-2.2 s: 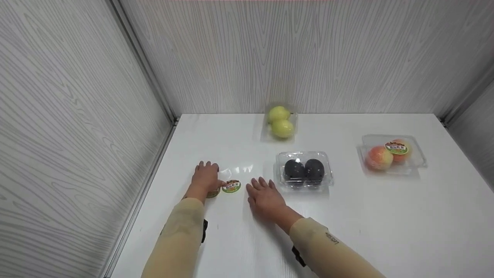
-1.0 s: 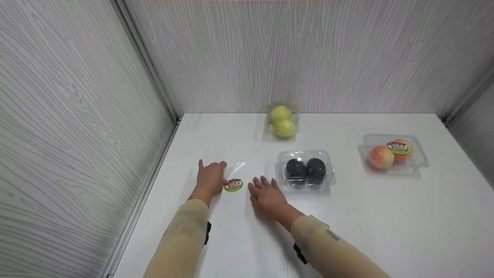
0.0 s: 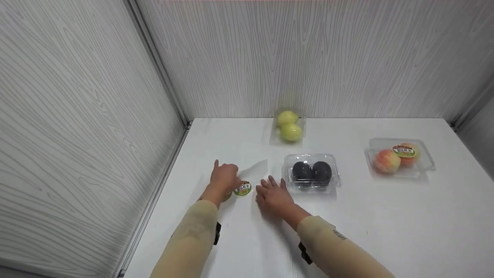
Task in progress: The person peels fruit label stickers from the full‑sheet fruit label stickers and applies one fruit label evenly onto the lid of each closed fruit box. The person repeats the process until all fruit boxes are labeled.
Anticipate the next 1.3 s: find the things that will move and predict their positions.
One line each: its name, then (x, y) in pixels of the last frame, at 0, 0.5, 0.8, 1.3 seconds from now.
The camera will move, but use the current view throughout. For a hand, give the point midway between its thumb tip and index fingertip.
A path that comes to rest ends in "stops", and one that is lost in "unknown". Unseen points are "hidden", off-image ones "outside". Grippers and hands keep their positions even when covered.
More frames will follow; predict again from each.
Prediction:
oval fruit label sticker: (242, 188) (243, 180) (245, 173) (250, 166)
left hand: (238, 174) (233, 168) (232, 162) (236, 160)
right hand: (254, 189) (255, 181) (254, 177) (256, 172)

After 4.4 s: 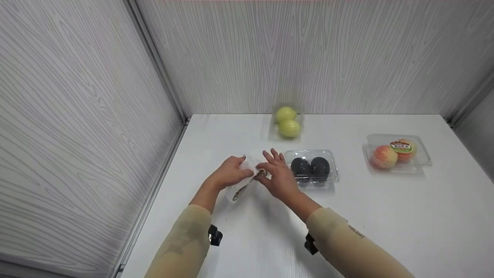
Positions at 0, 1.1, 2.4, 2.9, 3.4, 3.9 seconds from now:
clear sticker backing sheet: (245, 175) (246, 174) (248, 165) (247, 165) (247, 165) (241, 169)
left hand: (250, 164) (249, 164) (241, 162) (239, 160) (235, 158) (231, 157)

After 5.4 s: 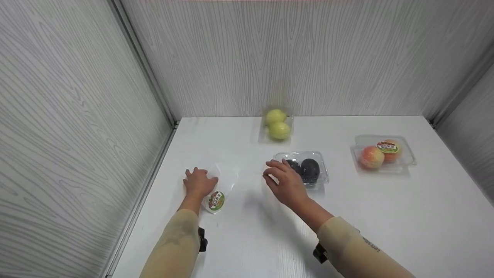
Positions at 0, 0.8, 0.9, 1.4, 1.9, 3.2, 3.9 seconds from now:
oval fruit label sticker: (260, 175) (270, 166) (274, 163) (284, 159) (289, 159) (295, 159) (297, 164)
left hand: (208, 171) (235, 155) (242, 153) (267, 153) (276, 156) (280, 157) (281, 158)
right hand: (262, 172) (274, 164) (277, 162) (289, 158) (292, 159) (303, 153) (304, 159)

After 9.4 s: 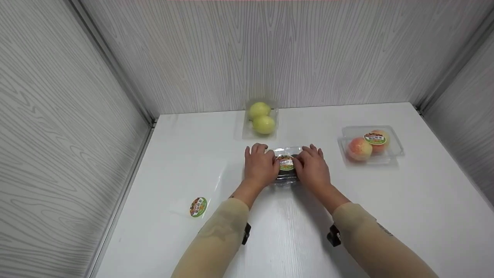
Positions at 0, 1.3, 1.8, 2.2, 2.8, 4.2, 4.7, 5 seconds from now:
left hand: (271, 157) (269, 145) stops
right hand: (293, 157) (292, 144) stops

